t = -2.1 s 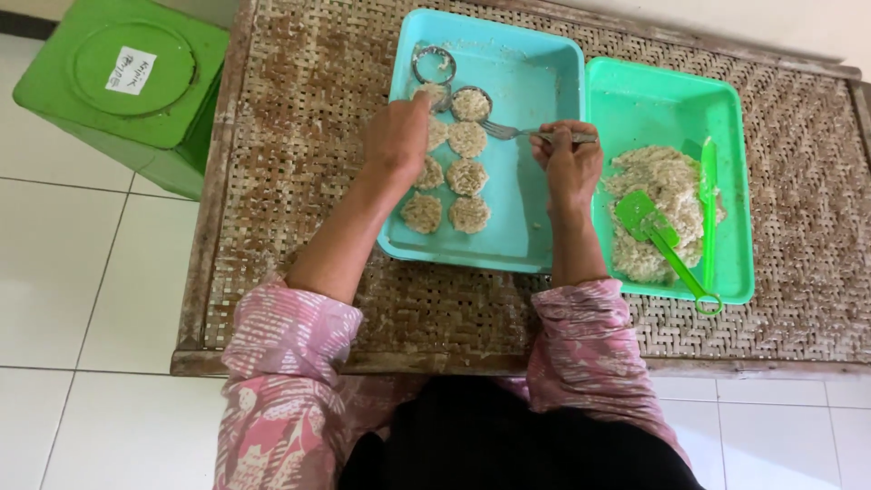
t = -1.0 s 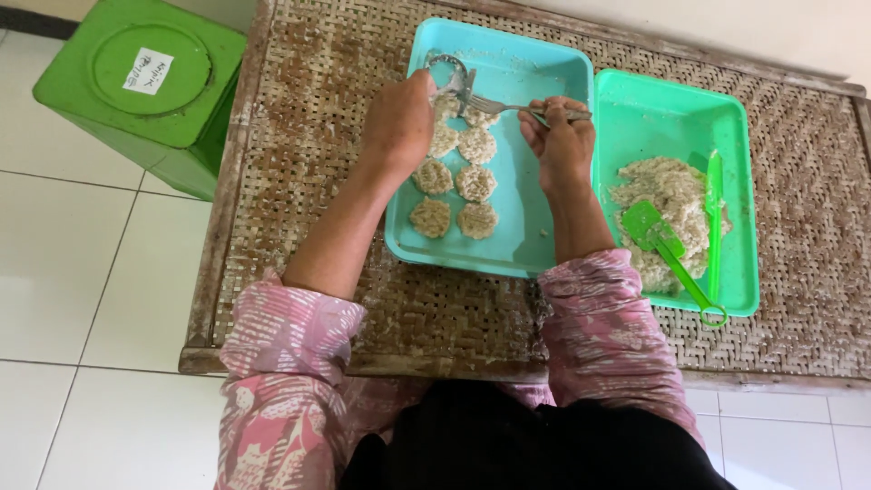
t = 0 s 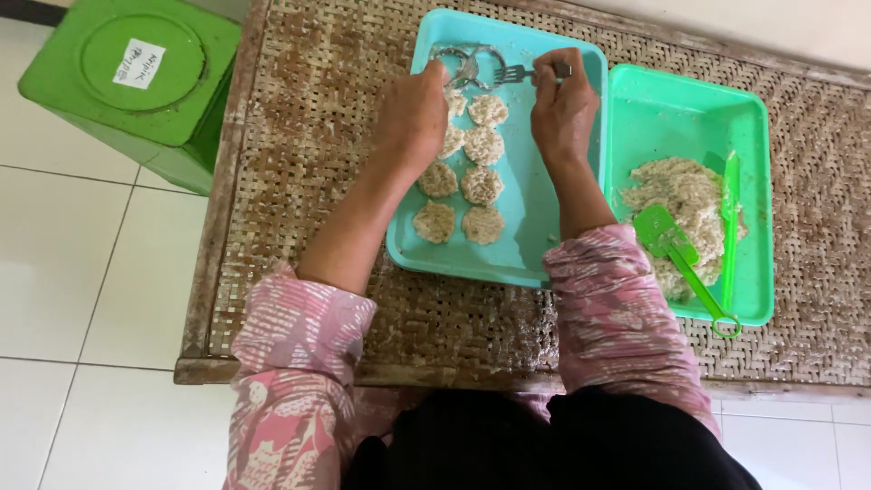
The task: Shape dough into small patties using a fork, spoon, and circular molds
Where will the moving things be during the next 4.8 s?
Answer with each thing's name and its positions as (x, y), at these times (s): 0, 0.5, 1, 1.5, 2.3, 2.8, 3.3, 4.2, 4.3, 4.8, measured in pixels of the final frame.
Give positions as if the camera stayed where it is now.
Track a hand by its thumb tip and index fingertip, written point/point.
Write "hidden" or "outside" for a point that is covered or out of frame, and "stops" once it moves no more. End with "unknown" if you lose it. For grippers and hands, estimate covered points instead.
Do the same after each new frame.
large metal fork: (533, 72) (520, 74) (544, 73) (540, 150) (533, 283) (508, 265) (492, 263) (498, 268) (496, 268) (424, 197)
small metal fork: (453, 82) (447, 79) (456, 85) (483, 92) (558, 235) (538, 229) (525, 235) (533, 241) (533, 244) (457, 171)
metal ring mold: (485, 67) (496, 74) (501, 92) stops
green plastic spatula: (682, 263) (682, 263) (682, 263) (682, 263) (682, 263) (691, 281) (752, 269) (681, 291) (672, 286) (740, 230)
left hand: (434, 90)/(441, 89) (429, 91)/(432, 80) (439, 97)/(440, 92) (462, 99)/(467, 111) (534, 268)/(542, 274) (516, 266)/(522, 282) (503, 271)/(513, 267) (511, 274)/(512, 294) (509, 276)/(512, 289) (440, 204)/(429, 225)
right hand: (545, 71)/(543, 66) (528, 65)/(529, 68) (558, 71)/(554, 69) (636, 69)/(648, 47) (561, 333)/(555, 305) (709, 327)/(739, 325) (797, 313)/(787, 304) (710, 312)/(692, 291) (699, 306)/(683, 287) (771, 275)/(767, 240)

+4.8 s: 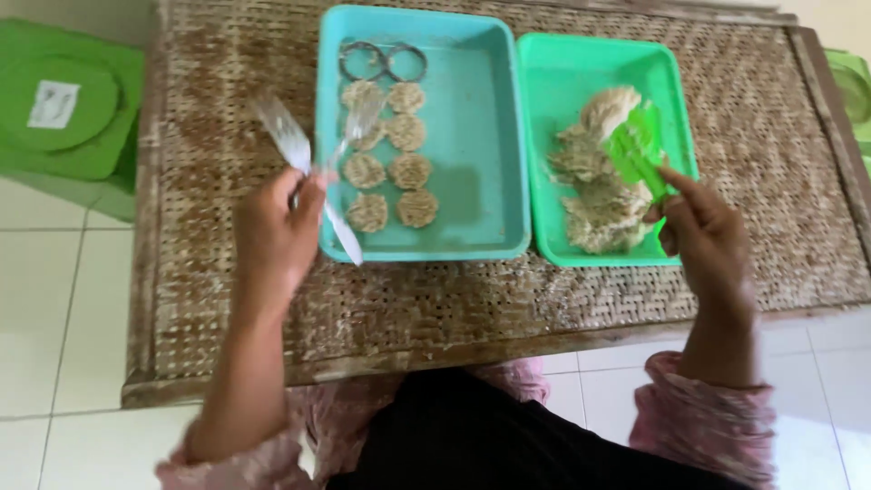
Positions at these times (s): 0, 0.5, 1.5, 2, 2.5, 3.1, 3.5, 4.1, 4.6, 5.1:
large metal fork: (310, 180) (296, 62) (307, 65) (315, 49) (278, 54) (272, 60) (274, 66) (297, 71) (312, 73) (391, 113)
small metal fork: (340, 147) (312, 40) (322, 53) (331, 57) (293, 32) (287, 39) (286, 47) (311, 54) (336, 60) (419, 98)
green plastic spatula: (645, 166) (413, 49) (397, 39) (398, 35) (386, 48) (377, 56) (380, 63) (399, 39) (608, 71) (637, 228)
left hand: (327, 184)/(325, 208) (296, 58)/(291, 81) (311, 67)/(302, 83) (322, 68)/(318, 90) (275, 52)/(277, 69) (271, 57)/(266, 69) (274, 64)/(272, 88) (296, 70)/(295, 88) (312, 77)/(303, 92) (392, 115)/(379, 146)
right hand: (673, 205)/(666, 172) (451, 65)/(424, 48) (427, 49)/(408, 33) (430, 51)/(411, 36) (415, 57)/(400, 44) (406, 68)/(385, 51) (412, 83)/(386, 59) (427, 37)/(415, 36) (650, 91)/(640, 66) (684, 237)/(670, 231)

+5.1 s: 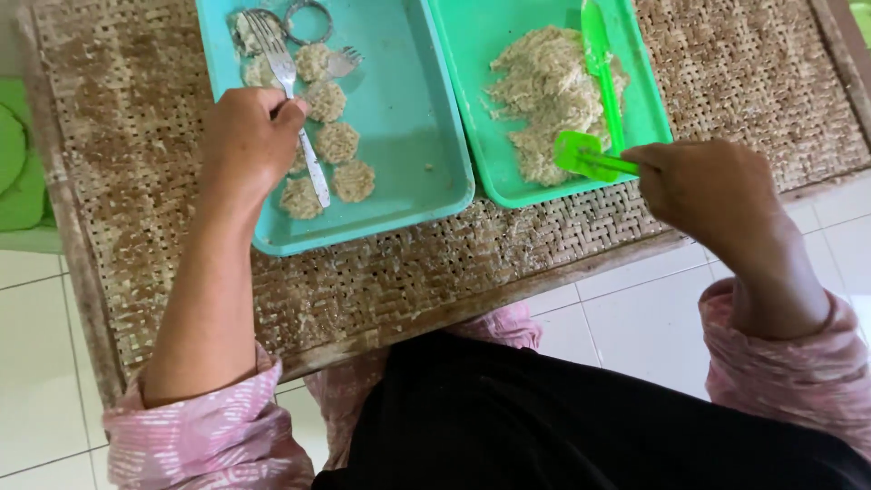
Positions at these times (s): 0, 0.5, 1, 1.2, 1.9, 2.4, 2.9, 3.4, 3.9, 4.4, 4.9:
large metal fork: (293, 106) (293, 108) (313, 110) (337, 126) (449, 157) (428, 140) (427, 146) (408, 129) (306, 113) (183, 69) (221, 53)
small metal fork: (318, 82) (321, 82) (342, 89) (363, 110) (470, 147) (448, 130) (448, 137) (433, 119) (334, 91) (198, 42) (228, 25)
green plastic spatula: (604, 162) (587, 158) (552, 137) (544, 132) (568, 129) (554, 119) (558, 120) (546, 157) (575, 131) outside (304, 5)
left hand: (296, 107)/(290, 146) (299, 109)/(292, 146) (318, 122)/(316, 153) (347, 131)/(337, 161) (452, 160)/(439, 176) (431, 142)/(419, 162) (431, 149)/(423, 165) (411, 136)/(398, 157) (309, 113)/(303, 147) (179, 62)/(187, 97) (216, 53)/(217, 64)
right hand: (652, 161)/(639, 157) (620, 147)/(608, 157) (583, 149)/(566, 130) (590, 145)/(561, 143) (601, 151)/(583, 138) (590, 128)/(569, 120) (596, 128)/(573, 119) (583, 157)/(559, 150) (626, 141)/(597, 127) outside (363, 12)/(337, 0)

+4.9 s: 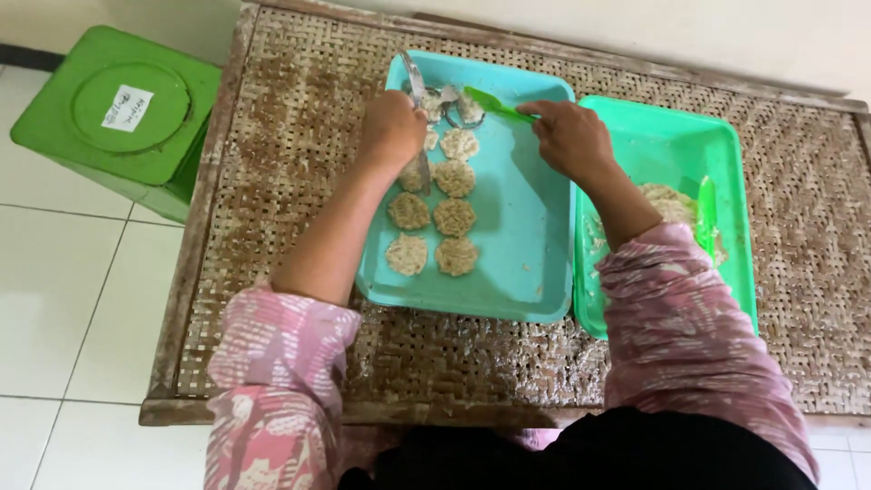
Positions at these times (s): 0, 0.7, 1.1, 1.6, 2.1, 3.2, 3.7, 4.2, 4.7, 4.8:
large metal fork: (421, 120) (428, 121) (428, 129) (450, 108) (547, 64) (525, 94) (528, 84) (520, 98) (525, 103) (523, 104)
small metal fork: (435, 103) (443, 111) (445, 114) (470, 71) (484, 90) (441, 111) (445, 113) (440, 125) (432, 122) (433, 121)
green plastic spatula: (506, 110) (504, 113) (624, 114) (654, 277) stops
left hand: (417, 119)/(412, 126) (425, 122)/(424, 130) (427, 126)/(425, 136) (454, 101)/(464, 105) (475, 108)/(473, 136) (417, 120)/(433, 110) (420, 127)/(437, 115) (415, 138)/(432, 122) (410, 134)/(426, 124) (413, 133)/(425, 124)
right hand: (544, 127)/(524, 112) (535, 129)/(517, 113) (649, 140)/(644, 126) (618, 213)/(618, 170) (564, 89)/(549, 87) (545, 94)/(540, 86) (544, 81)/(541, 76) (548, 97)/(547, 90) (552, 100)/(553, 97) (547, 102)/(547, 100)

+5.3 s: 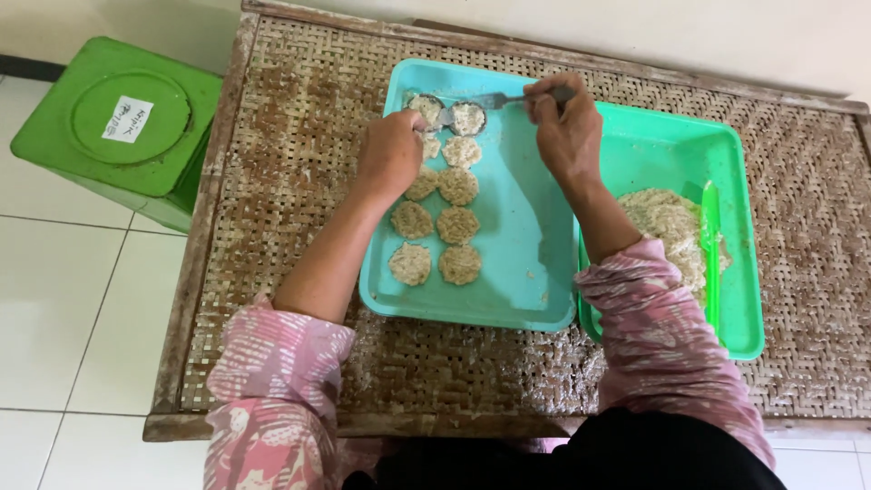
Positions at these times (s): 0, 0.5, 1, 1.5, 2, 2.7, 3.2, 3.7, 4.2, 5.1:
large metal fork: (521, 98) (509, 104) (516, 113) (520, 95) (482, 90) (461, 82) (458, 92) (478, 84) (482, 85) (469, 95)
small metal fork: (431, 127) (434, 120) (431, 127) (396, 101) (397, 115) (397, 122) (375, 113) (380, 114) (398, 121) (383, 113)
left hand: (410, 135)/(425, 131) (411, 133)/(427, 122) (411, 133)/(422, 127) (374, 118)/(388, 107) (371, 125)/(390, 122) (369, 133)/(390, 125) (355, 132)/(366, 116) (361, 129)/(373, 115) (378, 135)/(391, 123) (365, 127)/(376, 113)
right hand: (543, 102)/(533, 92) (530, 101)/(528, 97) (539, 108)/(536, 106) (539, 95)/(534, 90) (499, 88)/(493, 82) (482, 76)/(480, 71) (478, 79)/(475, 79) (503, 78)/(496, 67) (504, 77)/(504, 67) (488, 87)/(491, 83)

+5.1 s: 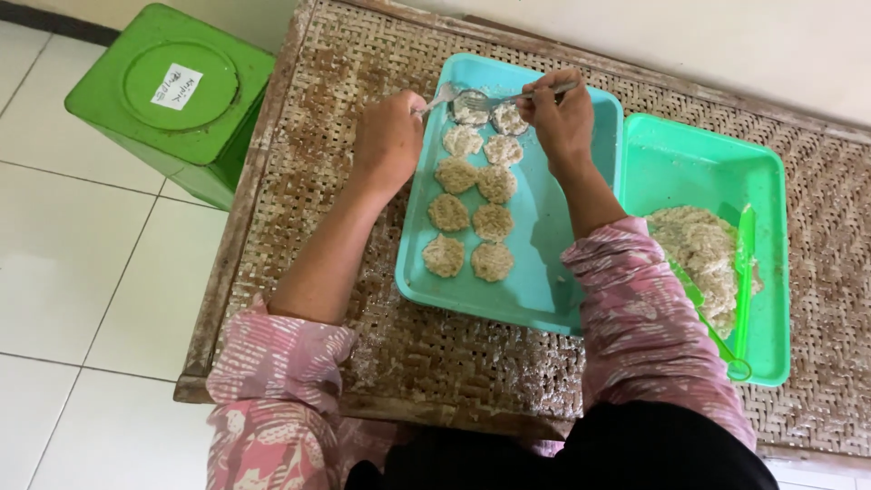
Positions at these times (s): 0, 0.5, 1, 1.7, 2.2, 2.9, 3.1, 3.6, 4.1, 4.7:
large metal fork: (520, 95) (526, 93) (533, 93) (555, 99) (575, 108) (572, 112) (571, 114) (579, 116) (564, 121) (562, 114)
small metal fork: (431, 105) (428, 108) (438, 117) (452, 121) (479, 129) (485, 127) (484, 126) (479, 136) (444, 119) (441, 118)
left hand: (412, 117)/(424, 105) (406, 120)/(419, 110) (420, 124)/(435, 125) (429, 131)/(444, 127) (460, 137)/(474, 132) (462, 136)/(477, 126) (462, 138)/(477, 127) (456, 146)/(473, 141) (427, 133)/(440, 120) (419, 134)/(434, 121)
right hand: (541, 89)/(545, 85) (553, 82)/(553, 78) (563, 87)/(563, 77) (583, 86)/(583, 86) (612, 100)/(609, 89) (609, 105)/(610, 104) (598, 114)/(604, 104) (599, 112)/(606, 104) (595, 117)/(598, 108) (589, 112)/(595, 103)

